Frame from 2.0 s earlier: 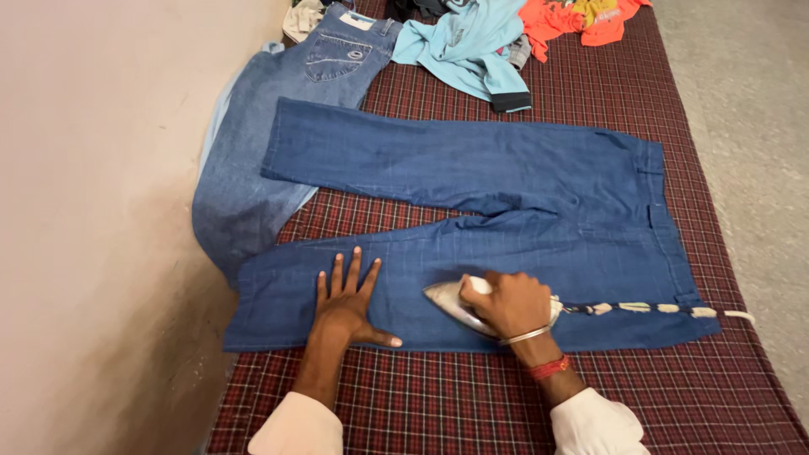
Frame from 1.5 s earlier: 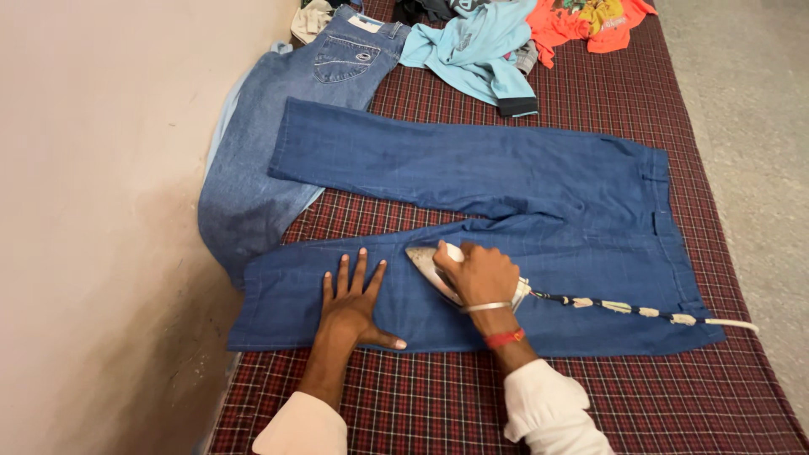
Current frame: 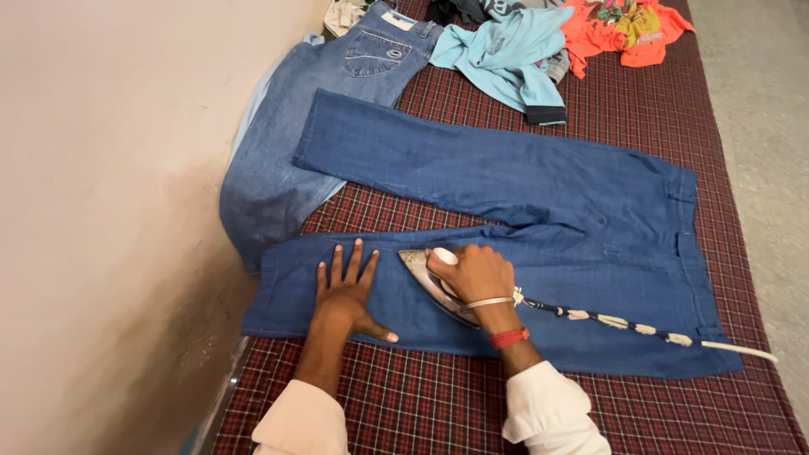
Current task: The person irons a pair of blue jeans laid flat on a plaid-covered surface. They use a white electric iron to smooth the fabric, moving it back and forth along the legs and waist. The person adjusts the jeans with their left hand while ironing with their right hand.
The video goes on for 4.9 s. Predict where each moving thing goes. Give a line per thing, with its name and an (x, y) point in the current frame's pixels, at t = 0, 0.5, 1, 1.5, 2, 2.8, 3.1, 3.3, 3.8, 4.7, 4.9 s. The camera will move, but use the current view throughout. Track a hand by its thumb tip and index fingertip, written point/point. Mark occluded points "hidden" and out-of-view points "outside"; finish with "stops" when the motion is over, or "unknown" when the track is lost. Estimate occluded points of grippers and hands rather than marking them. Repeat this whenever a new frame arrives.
white electric iron: (445, 282) (450, 286) (445, 295) (430, 306) (456, 329) (446, 291) (432, 283) (446, 300) (409, 306) (418, 339) (414, 337)
left hand: (392, 347)/(375, 251) (387, 342)/(368, 247) (383, 344)/(362, 249) (379, 344)/(361, 248) (379, 342)/(360, 248) (380, 343)/(361, 248) (378, 343)/(360, 248) (341, 284)/(286, 232) (312, 265)/(273, 263) (294, 267)/(265, 248) (294, 265)/(266, 246)
right hand: (428, 256)/(456, 271) (433, 257)/(469, 275) (428, 269)/(461, 281) (413, 279)/(449, 292) (439, 306)/(476, 317) (427, 260)/(459, 276) (416, 253)/(445, 269) (427, 272)/(462, 285) (391, 280)/(425, 289) (399, 319)/(430, 323) (393, 317)/(426, 325)

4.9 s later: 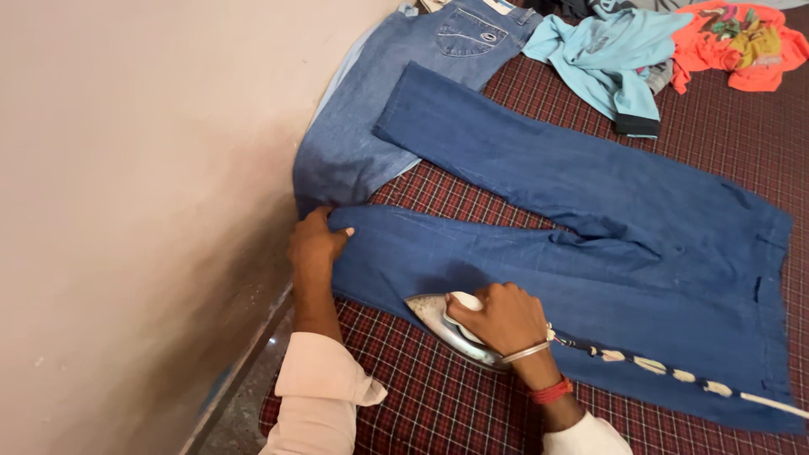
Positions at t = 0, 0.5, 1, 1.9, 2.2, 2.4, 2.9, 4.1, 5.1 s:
white electric iron: (464, 326) (443, 321) (414, 312) (446, 283) (459, 269) (442, 253) (426, 258) (395, 269) (399, 312)
left hand: (351, 231)/(327, 207) (347, 258)/(323, 246) (334, 258)/(317, 236) (338, 259)/(327, 237) (338, 258)/(325, 236) (338, 258)/(326, 236) (337, 258)/(322, 232) (329, 258)/(321, 235) (330, 260)/(320, 234)
right hand: (447, 301)/(477, 316) (428, 300)/(459, 312) (392, 281)/(424, 293) (427, 250)/(463, 268) (443, 233)/(478, 257) (426, 217)/(464, 239) (405, 226)/(446, 247) (370, 239)/(411, 251) (375, 285)/(411, 294)

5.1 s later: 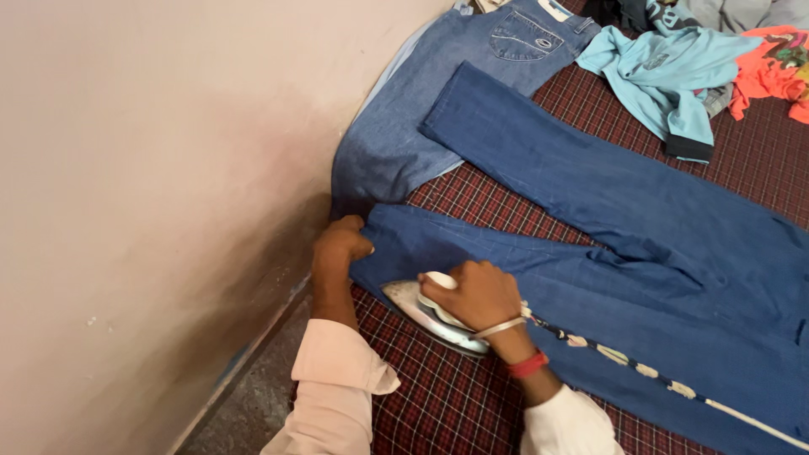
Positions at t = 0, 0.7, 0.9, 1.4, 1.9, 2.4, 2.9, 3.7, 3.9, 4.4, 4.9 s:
white electric iron: (440, 311) (438, 324) (419, 309) (491, 296) (502, 274) (621, 346) (788, 393) outside outside outside outside
dark blue jeans: (607, 255) (609, 257) (608, 256) (606, 255) (614, 258) (637, 262) (676, 260) stops
left hand: (367, 251)/(359, 224) (364, 250)/(360, 225) (364, 249)/(358, 225) (364, 250)/(358, 226) (362, 247)/(358, 225) (413, 225)/(406, 196) (614, 334)/(643, 287) (717, 321)/(732, 285) stops
right hand: (420, 281)/(453, 294) (417, 295)/(454, 307) (396, 272)/(435, 285) (478, 259)/(516, 282) (489, 241)/(523, 265) (620, 307)/(646, 339) outside/(796, 388) outside outside outside outside

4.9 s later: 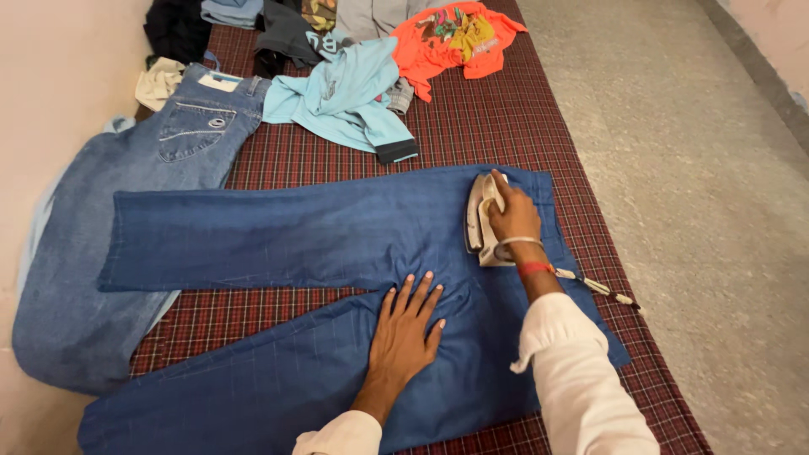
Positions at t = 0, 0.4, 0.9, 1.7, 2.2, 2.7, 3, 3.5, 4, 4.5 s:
white electric iron: (489, 221) (483, 249) (479, 218) (464, 213) (459, 230) (455, 216) (453, 214) (453, 214) (449, 234) (445, 218)
dark blue jeans: (396, 293) (396, 293) (396, 293) (396, 293) (396, 293) (396, 293) (366, 295) (368, 293) (367, 297) (367, 300)
right hand: (490, 202)/(494, 168) (483, 233)/(484, 198) (480, 197)/(482, 164) (464, 195)/(464, 159) (459, 213)/(461, 176) (455, 197)/(457, 163) (453, 197)/(454, 162) (455, 198)/(454, 160) (453, 220)/(451, 184) (444, 201)/(444, 166)

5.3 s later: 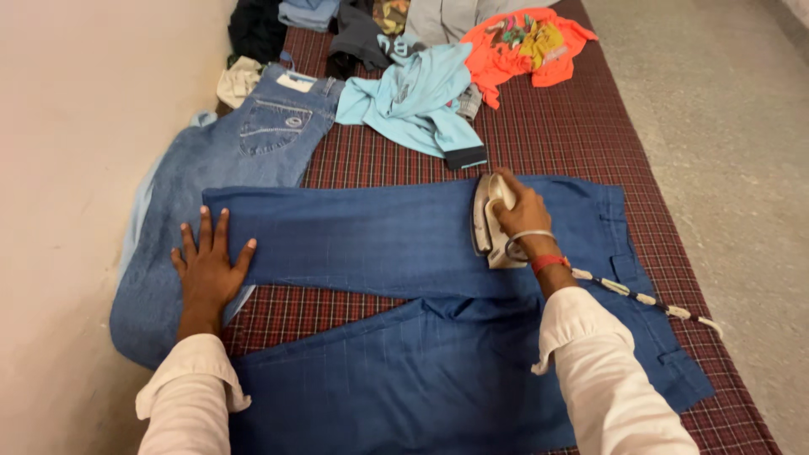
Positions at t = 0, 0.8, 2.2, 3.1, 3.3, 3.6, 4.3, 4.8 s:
white electric iron: (498, 221) (491, 230) (461, 240) (442, 247) (441, 253) (432, 231) (426, 252) (409, 225)
left hand: (254, 245)/(224, 212) (382, 263)/(365, 226) unknown
right hand: (496, 203)/(497, 167) (494, 218)/(492, 181) (463, 226)/(455, 190) (442, 229)/(432, 191) (441, 237)/(430, 201) (432, 216)/(421, 178) (420, 235)/(412, 196) (405, 209)/(395, 173)

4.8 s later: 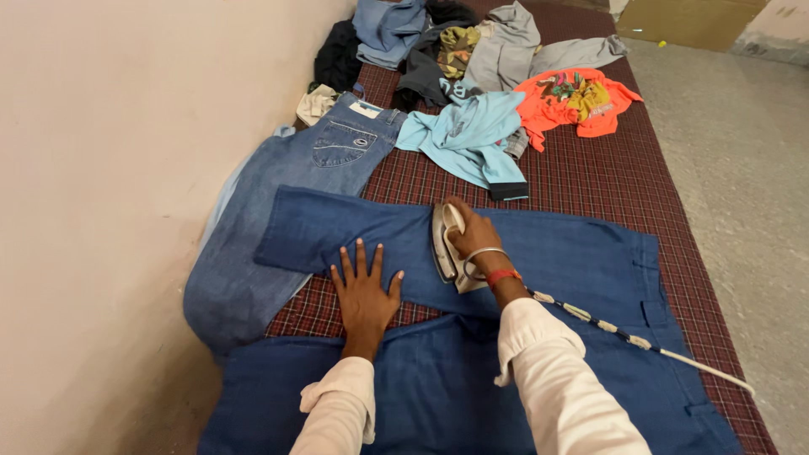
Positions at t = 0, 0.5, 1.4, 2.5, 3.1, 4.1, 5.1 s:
white electric iron: (455, 246) (446, 264) (429, 268) (388, 272) (368, 260) (331, 263) (307, 257)
left hand: (400, 272)/(378, 244) (392, 272)/(367, 248) (299, 251)/(278, 221) (294, 253)/(275, 225) (293, 255)/(273, 226) (284, 256)/(263, 229) (268, 261)/(251, 232)
right hand: (454, 231)/(448, 198) (443, 250)/(438, 215) (427, 256)/(421, 221) (384, 255)/(378, 220) (362, 245)/(355, 210) (327, 257)/(315, 219) (303, 246)/(292, 208)

